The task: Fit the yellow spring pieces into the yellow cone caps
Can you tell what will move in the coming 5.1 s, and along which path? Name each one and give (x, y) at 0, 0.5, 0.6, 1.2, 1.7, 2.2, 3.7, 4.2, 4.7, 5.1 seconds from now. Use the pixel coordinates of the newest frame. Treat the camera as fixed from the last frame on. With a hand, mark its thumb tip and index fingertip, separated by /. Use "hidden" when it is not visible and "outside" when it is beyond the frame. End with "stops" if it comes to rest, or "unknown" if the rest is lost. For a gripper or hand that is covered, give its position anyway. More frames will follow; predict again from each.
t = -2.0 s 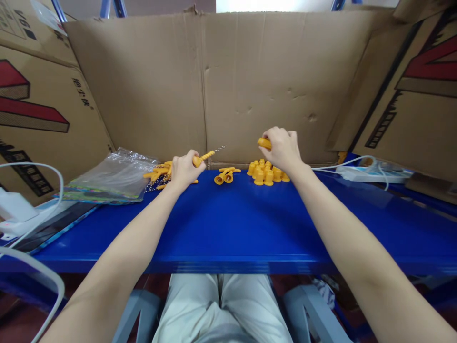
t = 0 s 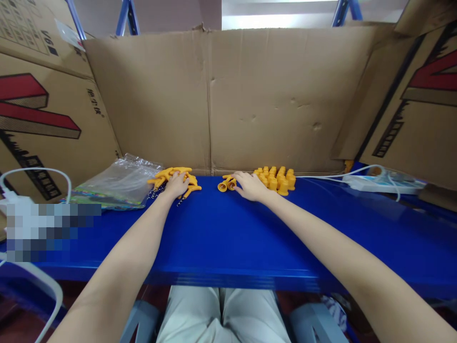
yellow T-handled corkscrew piece: (228, 177) (223, 175) (221, 175) (214, 172) (217, 176) (216, 176) (184, 161) (174, 171) hidden hidden
yellow cone cap: (224, 186) (224, 181) (224, 180) (224, 173) (233, 172) (233, 174) (297, 181) (297, 187) (291, 183) (292, 184)
left hand: (187, 177)/(186, 173) (191, 178)/(191, 174) (191, 177)/(191, 173) (213, 180)/(216, 170) (215, 180)/(216, 174) (215, 181)/(216, 175) (190, 168)/(189, 160) (186, 179)/(180, 168) (188, 178)/(180, 170) (185, 174)/(179, 169)
right hand: (235, 186)/(230, 177) (217, 188)/(220, 182) (220, 188)/(220, 182) (227, 176)/(218, 169) (235, 172)/(230, 171) (235, 173)/(231, 172) (293, 179)/(295, 177) (291, 187)/(293, 185) (288, 184)/(288, 183) (261, 171)/(259, 168)

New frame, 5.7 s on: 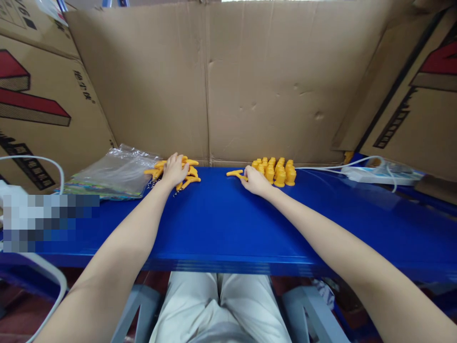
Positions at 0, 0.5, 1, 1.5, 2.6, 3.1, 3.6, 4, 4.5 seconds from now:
yellow T-handled corkscrew piece: (236, 173) (218, 165) (219, 169) (220, 168) (213, 165) (175, 150) (171, 161) stops
yellow cone cap: (245, 178) (236, 166) (238, 169) (239, 166) (251, 160) (302, 155) (300, 168) (298, 175) (303, 170)
left hand: (188, 163)/(185, 157) (220, 174)/(223, 161) (217, 172)/(218, 164) (219, 171)/(219, 164) (210, 169)/(210, 164) (178, 160)/(183, 149) (175, 167)/(177, 161) (178, 166)/(176, 163) (171, 162)/(174, 160)
right hand: (242, 178)/(243, 176) (241, 169)/(231, 161) (237, 171)/(235, 168) (240, 167)/(238, 166) (252, 159)/(250, 158) (290, 152)/(298, 153) unknown

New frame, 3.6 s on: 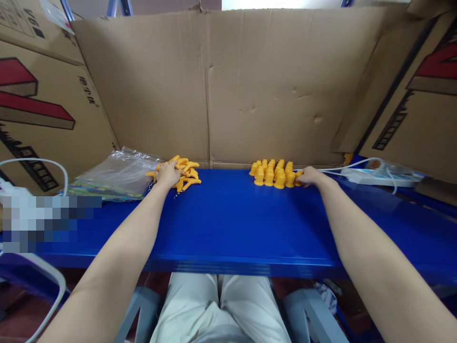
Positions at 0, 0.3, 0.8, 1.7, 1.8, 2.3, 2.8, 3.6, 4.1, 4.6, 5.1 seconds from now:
yellow T-handled corkscrew piece: (172, 163) (171, 164) (171, 164) (208, 179) (209, 179) (206, 178) (218, 179) stops
yellow cone cap: (299, 170) (298, 177) (303, 171) (235, 183) (235, 183) (237, 181) stops
left hand: (176, 169)/(178, 163) (179, 168)/(177, 165) (172, 164)/(175, 162) (201, 183)/(207, 175) (202, 184)/(208, 176) (199, 182)/(203, 175) (217, 182)/(215, 176) (219, 183)/(216, 180) stops

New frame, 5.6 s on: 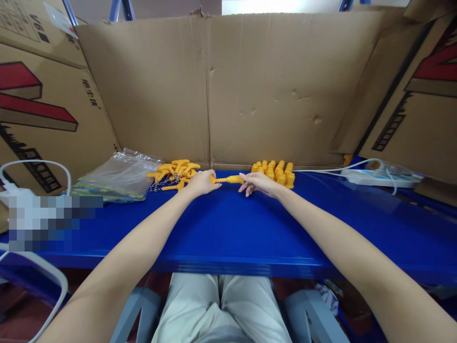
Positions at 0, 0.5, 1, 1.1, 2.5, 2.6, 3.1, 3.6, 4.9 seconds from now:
yellow T-handled corkscrew piece: (217, 180) (217, 180) (217, 180) (217, 180) (217, 180) (217, 180) (217, 180) (224, 170) (245, 169)
yellow cone cap: (236, 179) (236, 179) (236, 180) (236, 179) (235, 179) (235, 180) (235, 179) (240, 172) (254, 170)
left hand: (220, 185)/(215, 181) (221, 185)/(216, 181) (221, 185)/(215, 180) (221, 185)/(216, 181) (218, 186)/(215, 182) (218, 186)/(215, 182) (218, 186)/(215, 182) (210, 180)/(210, 165) (209, 181)/(209, 180)
right hand: (238, 174)/(239, 183) (237, 172)/(240, 184) (238, 170)/(237, 184) (238, 170)/(238, 184) (244, 168)/(240, 176) (241, 174)/(239, 175) (239, 176)/(238, 176) (238, 178)/(236, 173) (251, 178)/(247, 177)

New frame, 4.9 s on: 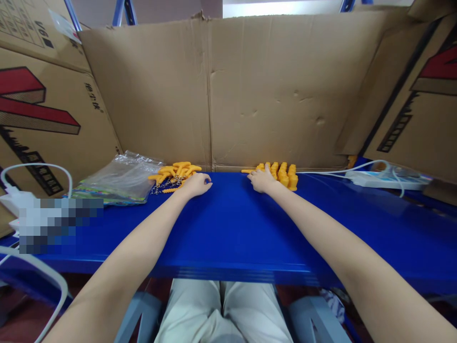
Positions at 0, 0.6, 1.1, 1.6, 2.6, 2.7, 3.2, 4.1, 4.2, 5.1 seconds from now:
yellow T-handled corkscrew piece: hidden hidden (197, 182) (205, 187) (214, 186) (215, 187) (220, 183) stops
yellow cone cap: hidden (259, 181) (249, 182) (247, 182) (243, 185) (242, 185) (238, 182) stops
left hand: (210, 184)/(211, 182) (196, 186)/(197, 183) (196, 186)/(198, 184) (202, 182)/(204, 177) (208, 189)/(210, 188) (208, 188)/(211, 187) (216, 186)/(217, 185) stops
right hand: (253, 181)/(248, 179) (262, 177)/(263, 176) (248, 182)/(249, 180) (245, 187)/(248, 184) (247, 187)/(244, 183) (245, 188)/(242, 183) (241, 185)/(238, 179) (242, 183)/(239, 180) (242, 179)/(242, 185) (242, 172)/(244, 189)

